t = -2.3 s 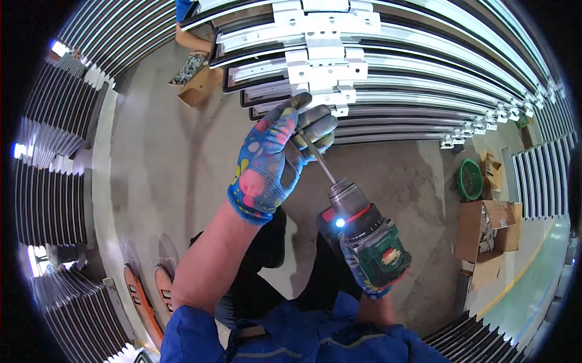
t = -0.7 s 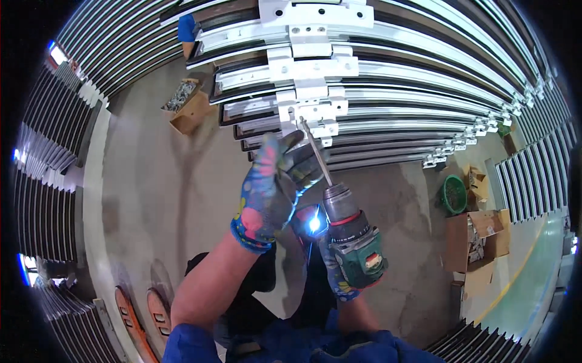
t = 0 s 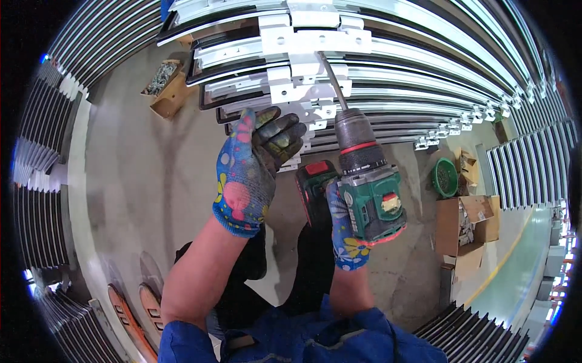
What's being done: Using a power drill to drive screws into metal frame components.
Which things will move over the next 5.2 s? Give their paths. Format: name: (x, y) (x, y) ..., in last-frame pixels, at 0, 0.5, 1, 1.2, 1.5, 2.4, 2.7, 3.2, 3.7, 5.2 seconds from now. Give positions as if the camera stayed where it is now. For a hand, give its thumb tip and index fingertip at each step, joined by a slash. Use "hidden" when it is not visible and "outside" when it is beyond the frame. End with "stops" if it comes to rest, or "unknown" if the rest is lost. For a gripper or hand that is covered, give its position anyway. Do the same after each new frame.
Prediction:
green and red cordless drill: (366, 183) (379, 188) (353, 190) (321, 184) (395, 221) (399, 252) (399, 247) (399, 256) (400, 251) (412, 238)
green plastic basin of screws: (445, 178) (445, 178) (445, 178) (445, 178) (445, 178) (445, 178) (445, 178) (445, 178) (445, 178) (376, 221)
left hand: (246, 112)/(275, 113) (248, 105)/(275, 106) (250, 108)/(276, 105) (236, 109)/(262, 100) (245, 115)/(266, 111) (399, 188)/(389, 186) (393, 204)/(389, 198) (418, 194)/(417, 190) (429, 185)/(431, 181) (340, 229)/(341, 228)
right hand: (329, 190)/(340, 179) (332, 215)/(358, 188) (337, 209)/(363, 184) (342, 215)/(359, 181) (388, 237)/(391, 221) (396, 262)/(395, 261) (397, 257)/(395, 256) (398, 264)/(395, 265) (401, 261)/(400, 263) (411, 250)/(412, 249)

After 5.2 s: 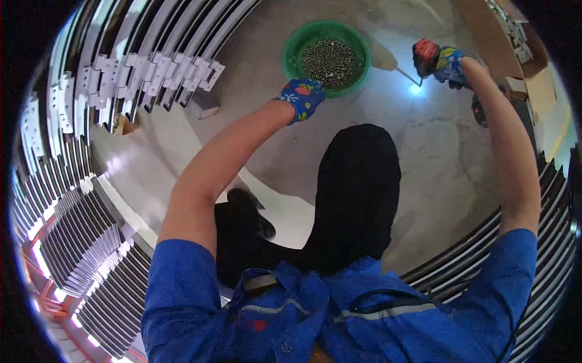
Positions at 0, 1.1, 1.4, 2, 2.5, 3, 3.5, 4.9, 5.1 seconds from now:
green and red cordless drill: (429, 59) (441, 122) (434, 127) hidden hidden hidden (25, 168) (91, 23) (94, 22)
green plastic basin of screws: (326, 59) (261, 128) stops
left hand: (312, 100)/(316, 98) (305, 135)/(306, 135) (307, 111)/(311, 99) unknown
right hand: (439, 78)/(440, 76) (435, 132)/(434, 133) (398, 136)/(410, 119) unknown

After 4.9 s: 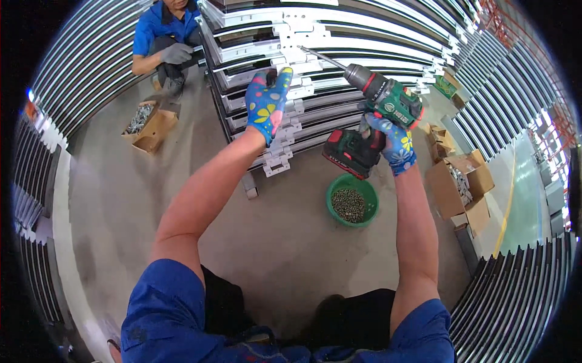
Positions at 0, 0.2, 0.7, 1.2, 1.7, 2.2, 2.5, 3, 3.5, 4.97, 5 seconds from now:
green and red cordless drill: (389, 102) (388, 102) (381, 100) (379, 98) (379, 94) (388, 85) (388, 88) (385, 86) (380, 88) (421, 168) (422, 189)
left hand: (289, 75)/(281, 75) (293, 74)/(287, 74) (299, 67)/(294, 69) (309, 65)/(303, 66) (306, 70)/(301, 73) (313, 71)/(314, 78) (314, 72)/(316, 80) (317, 70)/(316, 74) (317, 71)/(317, 74) (349, 146)/(345, 140) (350, 158)/(346, 151)
right hand: (371, 119)/(364, 107) (369, 116)/(363, 105) (362, 115)/(360, 104) (358, 115)/(360, 99) (357, 115)/(360, 94) (370, 109)/(371, 94) (368, 111)/(370, 96) (370, 110)/(371, 98) (366, 117)/(366, 106) (399, 180)/(400, 167) (401, 198)/(402, 186)

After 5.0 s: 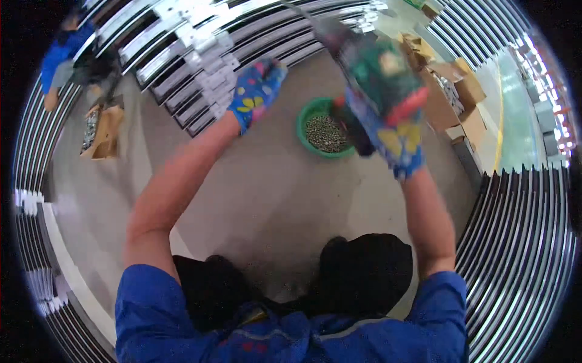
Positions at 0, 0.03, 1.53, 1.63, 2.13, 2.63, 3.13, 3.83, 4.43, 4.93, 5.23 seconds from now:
green and red cordless drill: (377, 74) (389, 102) (383, 210) (383, 209) (395, 151) hidden hidden outside (322, 3) (336, 4) (341, 17)
left hand: (282, 70)/(278, 65) (290, 83)/(286, 77) (323, 118)/(328, 125) (325, 117)/(330, 124) (334, 63)/(338, 63) outside unknown
right hand: (350, 95)/(347, 78) (361, 119)/(359, 102) (371, 210)/(373, 209) (370, 209)/(372, 209) (375, 159)/(383, 142) outside (145, 20)/(159, 2) (317, 33)/(306, 9) (305, 49)/(296, 33) (317, 46)/(310, 30) (316, 55)/(314, 35)

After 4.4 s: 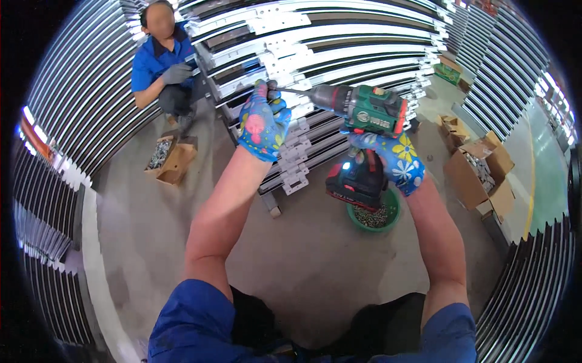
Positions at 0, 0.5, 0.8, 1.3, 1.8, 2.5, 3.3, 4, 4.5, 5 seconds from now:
green and red cordless drill: (368, 110) (376, 110) (380, 118) (373, 119) (365, 112) (358, 111) (359, 101) (357, 103) (354, 100) (346, 100)
left hand: (262, 81)/(272, 86) (279, 80)/(282, 88) (284, 76)/(284, 84) (303, 94)/(292, 78) (309, 85)/(294, 70) (314, 94)/(310, 84) (308, 158)/(312, 161) (307, 154)/(312, 156) (310, 154)/(316, 156) (311, 151)/(317, 151)
right hand: (356, 141)/(352, 129) (364, 139)/(360, 127) (363, 145)/(362, 130) (360, 140)/(360, 127) (351, 132)/(351, 120) (342, 130)/(342, 110) (348, 123)/(345, 111) (346, 125)/(345, 111) (342, 124)/(344, 108) (349, 121)/(336, 109)

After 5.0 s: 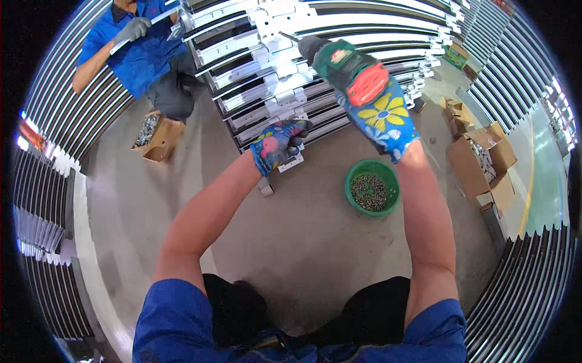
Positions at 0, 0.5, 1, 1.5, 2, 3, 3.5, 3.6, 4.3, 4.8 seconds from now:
green and red cordless drill: (346, 69) (360, 79) (368, 95) (357, 109) (346, 127) (342, 114) (339, 113) (338, 113) (342, 109) (342, 108)
left hand: (302, 126)/(310, 126) (292, 99)/(299, 101) (256, 78)/(266, 82) (258, 80)/(265, 86) (259, 84)/(267, 92) (278, 85)/(276, 92) (281, 83)/(280, 88) (281, 83)/(279, 88) (281, 83)/(280, 89) (281, 81)/(281, 84)
right hand: (347, 93)/(333, 78) (388, 93)/(368, 74) (356, 128)/(352, 113) (345, 138)/(341, 128) (338, 147)/(335, 134) (327, 138)/(325, 121) (324, 139)/(322, 121) (322, 137)/(321, 118) (320, 134)/(321, 120) (325, 127)/(325, 121)

